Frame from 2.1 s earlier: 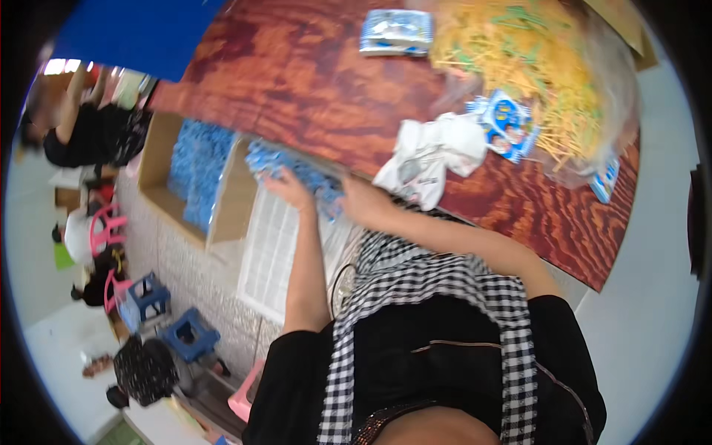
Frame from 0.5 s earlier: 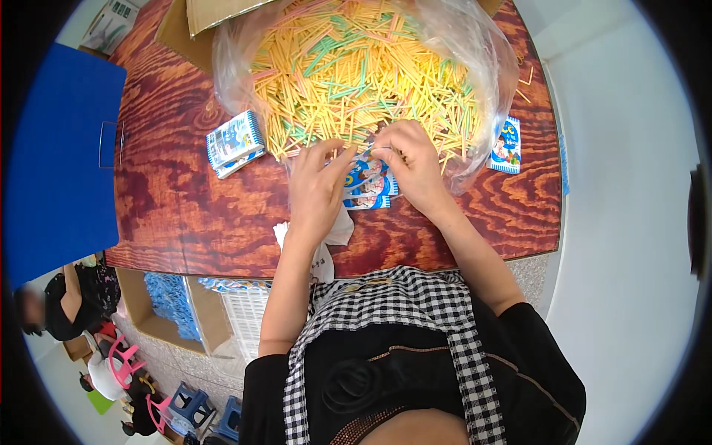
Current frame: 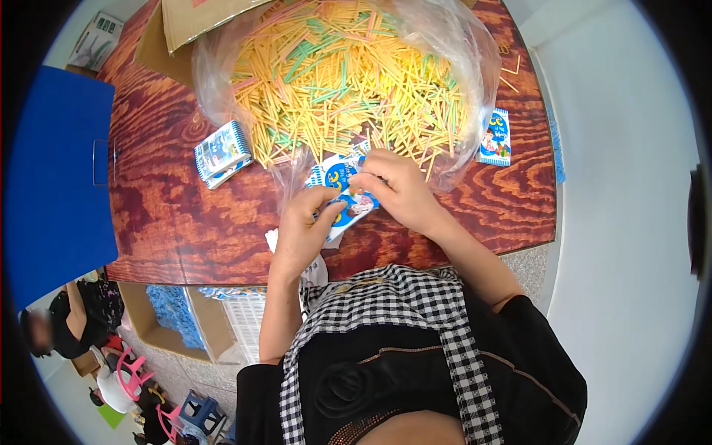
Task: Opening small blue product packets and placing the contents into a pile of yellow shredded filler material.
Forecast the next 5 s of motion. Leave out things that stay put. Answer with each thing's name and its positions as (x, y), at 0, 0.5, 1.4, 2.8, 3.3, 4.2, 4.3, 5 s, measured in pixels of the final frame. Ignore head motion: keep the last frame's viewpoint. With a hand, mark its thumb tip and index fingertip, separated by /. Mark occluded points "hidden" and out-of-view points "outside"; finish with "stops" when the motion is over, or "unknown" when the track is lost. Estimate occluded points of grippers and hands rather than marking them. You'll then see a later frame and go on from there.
blue and white candy packet: (352, 207) (354, 185) (382, 131) (321, 153) (315, 169) (318, 173) (322, 175) (357, 187)
bunch of yellow candy sticks: hidden hidden (404, 153) (397, 148) (393, 154) (387, 170) (388, 171) (379, 114)
left hand: (339, 203)/(338, 201) (341, 185)/(342, 182) (362, 131)/(367, 124) (311, 156)/(315, 144) (303, 180)/(315, 176) (300, 182)/(309, 176) (303, 183)/(313, 176) (340, 190)/(340, 185)
right hand: (360, 179)/(368, 183) (425, 122)/(407, 106) (383, 125)/(382, 132) (384, 144)/(373, 145) (377, 155)/(366, 157) (369, 171)/(358, 171) (370, 171)/(359, 171) (389, 93)/(361, 113)

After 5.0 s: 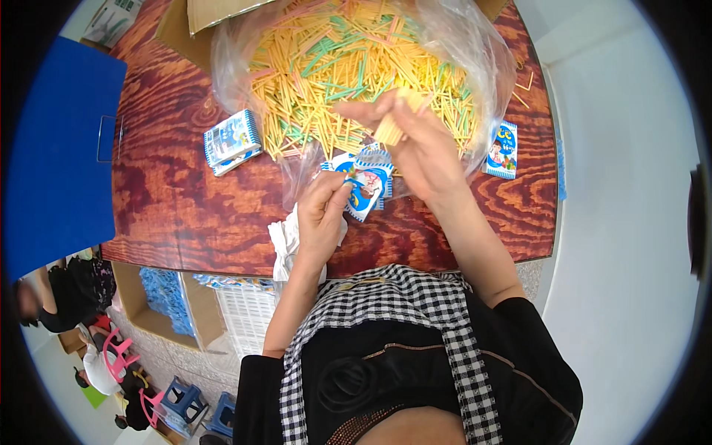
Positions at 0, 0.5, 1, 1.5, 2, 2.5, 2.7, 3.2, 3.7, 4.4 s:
blue and white candy packet: (364, 187) (365, 184) (357, 179) (360, 184) (359, 183) (359, 186) (359, 189) (371, 187) (355, 183) (299, 195)
bunch of yellow candy sticks: (398, 117) (384, 140) hidden hidden hidden hidden hidden hidden hidden hidden
a few yellow candy sticks: hidden hidden hidden hidden hidden hidden (440, 134) (393, 144) hidden hidden
left hand: (348, 188)/(349, 183) (352, 186)/(352, 180) (342, 181)/(345, 167) (345, 184)/(346, 168) (344, 182)/(345, 167) (342, 185)/(343, 171) (341, 187)/(342, 174) (354, 188)/(358, 175) (346, 188)/(342, 176) (299, 198)/(293, 190)
right hand: (410, 97)/(380, 114) (386, 135)/(366, 149) (365, 155)/(348, 136) (424, 142)/(419, 137) (429, 142)/(429, 137) (438, 144)/(436, 140) (442, 137)/(444, 134) (391, 147)/(393, 121) (363, 172)/(356, 145) (327, 193)/(301, 185)

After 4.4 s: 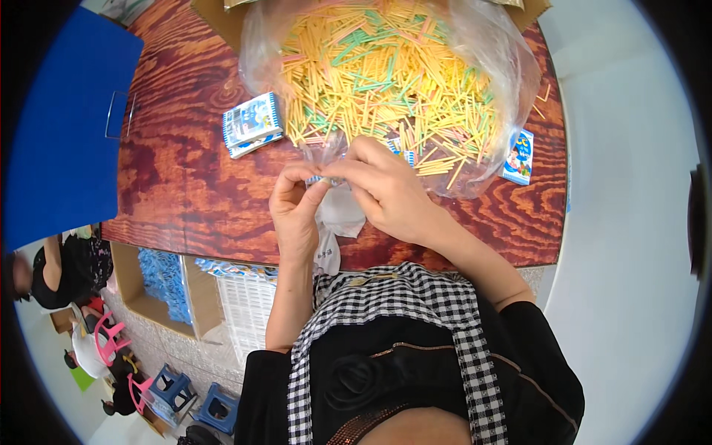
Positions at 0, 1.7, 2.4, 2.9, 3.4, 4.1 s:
blue and white candy packet: (325, 180) (249, 151) stops
blue and white candy packet: hidden (375, 163) (356, 162) (338, 165) (345, 168) (345, 126)
left hand: (323, 184)/(319, 175) (352, 164)/(353, 161) (343, 157)/(338, 154) (326, 170)/(323, 166) (333, 176)/(326, 175) (338, 138)/(341, 135)
right hand: (355, 181)/(331, 169) (386, 159)/(387, 156) (371, 149)/(377, 146) (361, 127)/(370, 116) (381, 110)/(384, 99) (444, 82)/(434, 85)

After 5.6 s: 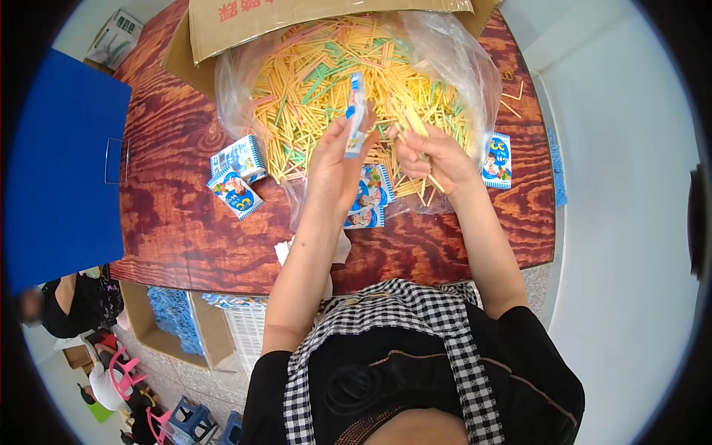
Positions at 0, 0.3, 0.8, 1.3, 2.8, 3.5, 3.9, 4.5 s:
blue and white candy packet: (356, 113) (388, 125) (341, 111) (364, 118) (370, 108) (413, 214) (319, 190) (327, 194)
bunch of yellow candy sticks: (414, 131) (415, 156) (427, 112) (395, 116) (409, 109) (402, 150) (398, 173) (394, 182)
left hand: (343, 121)/(362, 114) (377, 125)/(382, 129) (336, 114)/(348, 107) (360, 118)/(371, 103) (368, 104)/(382, 91) (392, 209)/(392, 202) (313, 200)/(314, 191) (317, 202)/(321, 202)
right hand: (410, 131)/(395, 131) (403, 145)/(388, 147) (418, 108)/(404, 108) (379, 118)/(385, 101) (394, 99)/(398, 80) (385, 184)/(379, 162) (379, 175)/(372, 177) (377, 186)/(367, 186)

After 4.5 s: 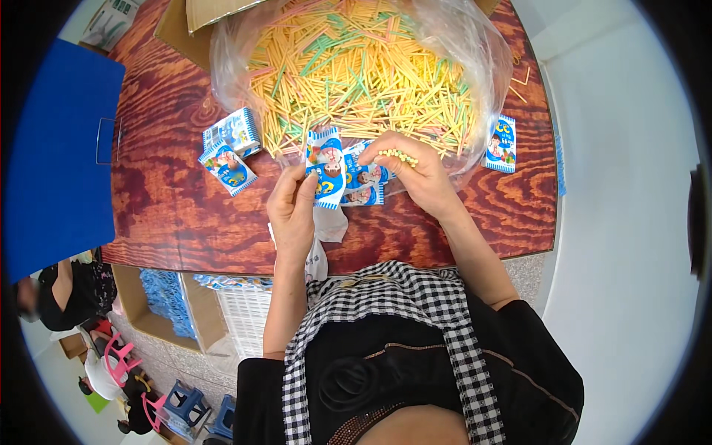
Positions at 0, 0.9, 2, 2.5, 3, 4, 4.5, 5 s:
blue and white candy packet: (325, 168) (321, 171) (333, 174) (319, 179) (326, 173) (371, 183) (368, 185) (400, 166)
bunch of yellow candy sticks: (397, 157) (396, 160) (401, 155) (401, 155) (401, 155) (395, 125) (412, 115) (401, 123)
left hand: (314, 177)/(318, 177) (308, 179)/(312, 173) (319, 184)/(320, 175) (311, 180)/(313, 173) (317, 178)/(322, 172) (356, 189)/(361, 178) (353, 191)/(361, 183) (391, 172)/(400, 168)
right hand: (379, 161)/(369, 160) (376, 164)/(366, 161) (381, 159)/(372, 158) (380, 160)/(371, 159) (380, 159)/(372, 159) (402, 93)/(379, 112) (415, 88)/(398, 102) (411, 100)/(389, 113)

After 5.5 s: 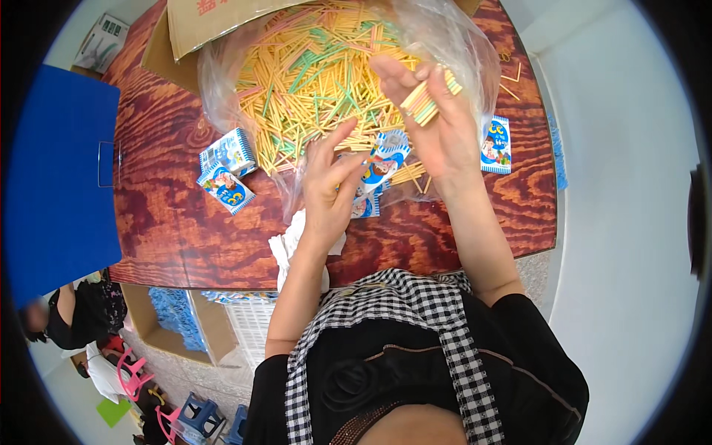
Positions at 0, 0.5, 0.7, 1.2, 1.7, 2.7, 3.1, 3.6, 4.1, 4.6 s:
blue and white candy packet: (382, 165) (383, 184) (375, 182) (361, 190) (357, 225) (294, 219) (234, 205) (228, 193) stops
blue and white candy packet: (326, 181) (326, 181) (326, 181) (326, 181) (326, 181) (326, 181) (326, 181) (333, 181) (350, 201) (352, 200)
bunch of yellow candy sticks: (429, 97) (409, 131) (400, 143) (376, 159) hidden hidden hidden hidden hidden hidden
left hand: (362, 167)/(369, 156) (371, 186)/(377, 175) (365, 184)/(371, 172) (347, 187)/(344, 180) (344, 185)/(349, 179) (290, 232)/(277, 215) (220, 198)/(222, 196) (318, 192)/(303, 172) (341, 198)/(337, 196) (339, 197)/(336, 192)
right hand: (444, 69)/(417, 78) (424, 99)/(398, 115) (409, 116)/(387, 135) (384, 131)/(359, 145) (362, 174)/(357, 169) (317, 231)/(307, 221) (325, 184)/(329, 168) (352, 180)/(357, 169) (371, 169)/(381, 172) (432, 134)/(443, 111)

